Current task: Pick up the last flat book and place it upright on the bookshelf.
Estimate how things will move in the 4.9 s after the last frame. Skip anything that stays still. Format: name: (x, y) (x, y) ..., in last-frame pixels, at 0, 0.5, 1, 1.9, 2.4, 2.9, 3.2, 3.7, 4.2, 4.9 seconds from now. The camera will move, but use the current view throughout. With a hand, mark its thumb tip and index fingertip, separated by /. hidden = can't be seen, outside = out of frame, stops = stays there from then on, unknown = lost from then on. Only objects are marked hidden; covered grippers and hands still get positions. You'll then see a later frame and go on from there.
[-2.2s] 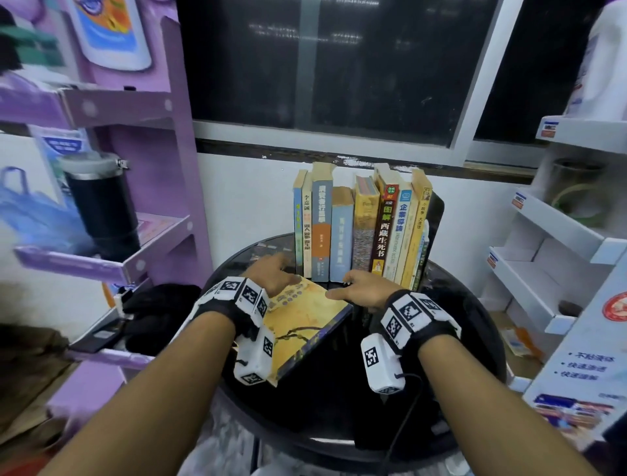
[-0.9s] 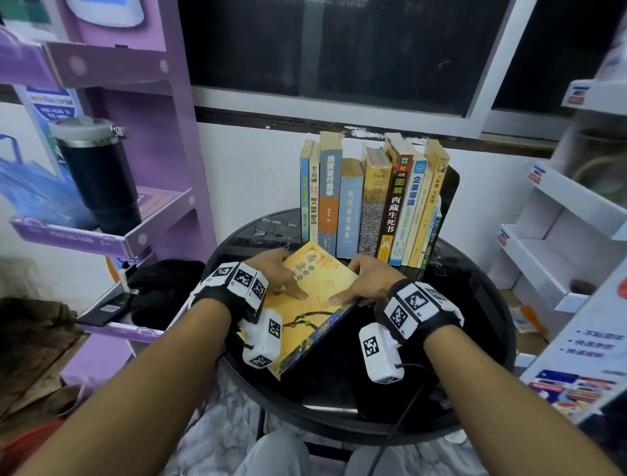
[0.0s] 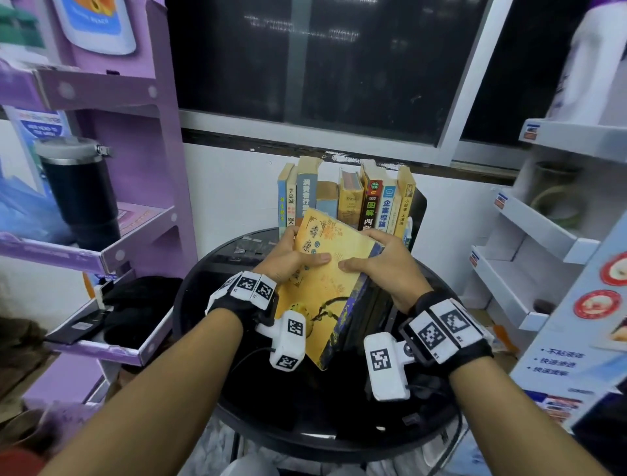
yellow book with dark blue spine: (325, 285) (365, 281) (437, 269) (474, 227) (461, 180) (442, 187) (429, 203) (421, 220) (414, 229) (414, 231)
row of upright books: (348, 201) (348, 201) (362, 220) (365, 217) (359, 213) (358, 211) (356, 212) (356, 210) (354, 213) (350, 215)
left hand: (332, 259)/(311, 234) (371, 256)/(354, 230) (411, 215)/(395, 187) (417, 230)/(406, 182) (419, 227)/(398, 180) (413, 234)/(397, 181) (413, 234)/(396, 180) (411, 230)/(403, 180) (406, 227)/(404, 175) (405, 228)/(403, 177)
right hand: (338, 265)/(347, 243) (380, 261)/(381, 238) (450, 249)/(452, 239) (487, 209)/(493, 205) (478, 163)/(483, 156) (460, 174)/(461, 160) (445, 193)/(454, 165) (431, 208)/(438, 181) (420, 212)/(422, 184) (418, 214)/(421, 187)

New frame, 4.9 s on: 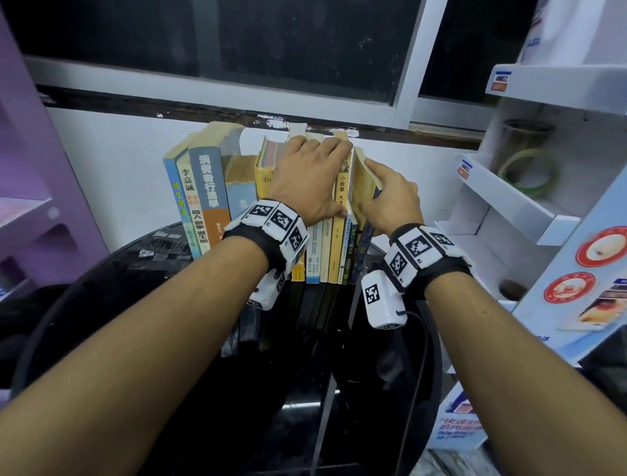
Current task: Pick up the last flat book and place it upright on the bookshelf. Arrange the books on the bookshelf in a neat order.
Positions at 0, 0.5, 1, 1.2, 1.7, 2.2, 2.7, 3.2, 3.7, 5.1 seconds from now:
row of upright books: (265, 206) (265, 205) (263, 206) (263, 206) (269, 212) (273, 209) (278, 209) (288, 210) (280, 210) (258, 210)
left hand: (351, 214)/(346, 146) (352, 215)/(349, 147) (353, 211)/(352, 141) (344, 190)/(347, 138) (195, 164)/(158, 128) (206, 200)/(190, 174) (213, 200)/(199, 169) (229, 198)/(212, 170) (213, 198)/(204, 168) (181, 152)/(182, 117)
right hand: (367, 194)/(370, 158) (356, 195)/(359, 158) (345, 200)/(359, 158) (351, 192)/(372, 163) (347, 204)/(369, 190) (338, 214)/(365, 196) (345, 213)/(367, 193) (354, 211)/(371, 197) (343, 214)/(362, 197) (258, 201)/(255, 162)

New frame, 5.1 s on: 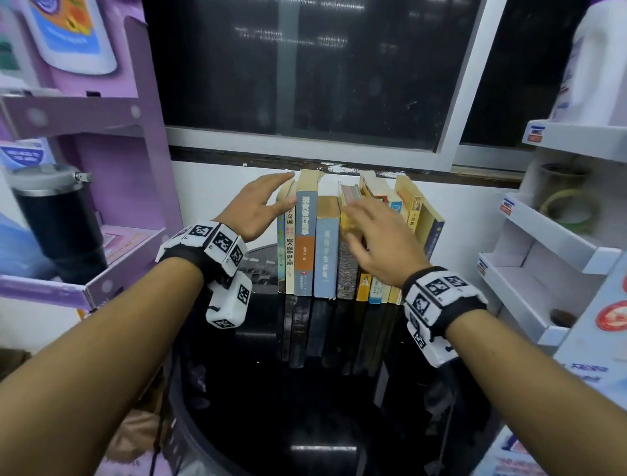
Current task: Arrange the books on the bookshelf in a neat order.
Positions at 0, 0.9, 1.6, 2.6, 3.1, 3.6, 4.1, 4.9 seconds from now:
left hand: (294, 196)/(291, 172) (309, 210)/(311, 177) (306, 208)/(309, 179) (312, 212)/(314, 180) (351, 212)/(359, 186) (351, 207)/(357, 190) (359, 203)/(363, 181) (390, 214)/(397, 188)
right hand: (348, 231)/(344, 203) (290, 286)/(274, 254) (292, 283)/(273, 251) (297, 285)/(278, 255) (329, 285)/(311, 253) (329, 285)/(311, 249) (340, 289)/(324, 257) (361, 290)/(345, 256)

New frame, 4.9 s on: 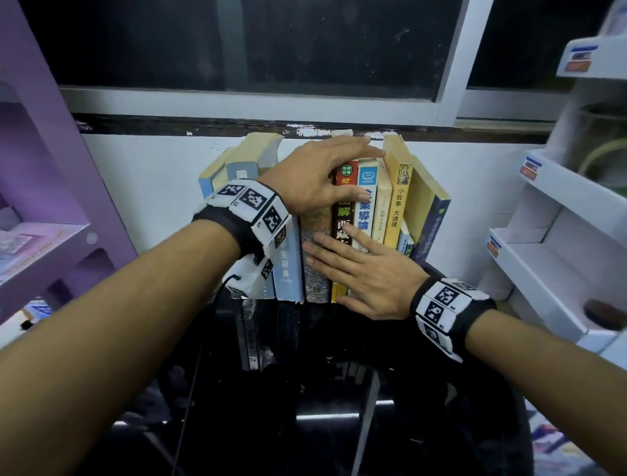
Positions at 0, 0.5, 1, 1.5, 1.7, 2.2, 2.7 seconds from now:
left hand: (368, 192)/(378, 151) (367, 190)/(378, 150) (414, 174)/(425, 121) (433, 199)/(448, 141) (426, 200)/(445, 140) (434, 201)/(450, 150) (424, 187)/(432, 158)
right hand: (335, 296)/(311, 252) (335, 298)/(311, 252) (370, 313)/(343, 269) (374, 313)/(342, 269) (372, 313)/(341, 267) (371, 317)/(341, 271) (369, 310)/(344, 275)

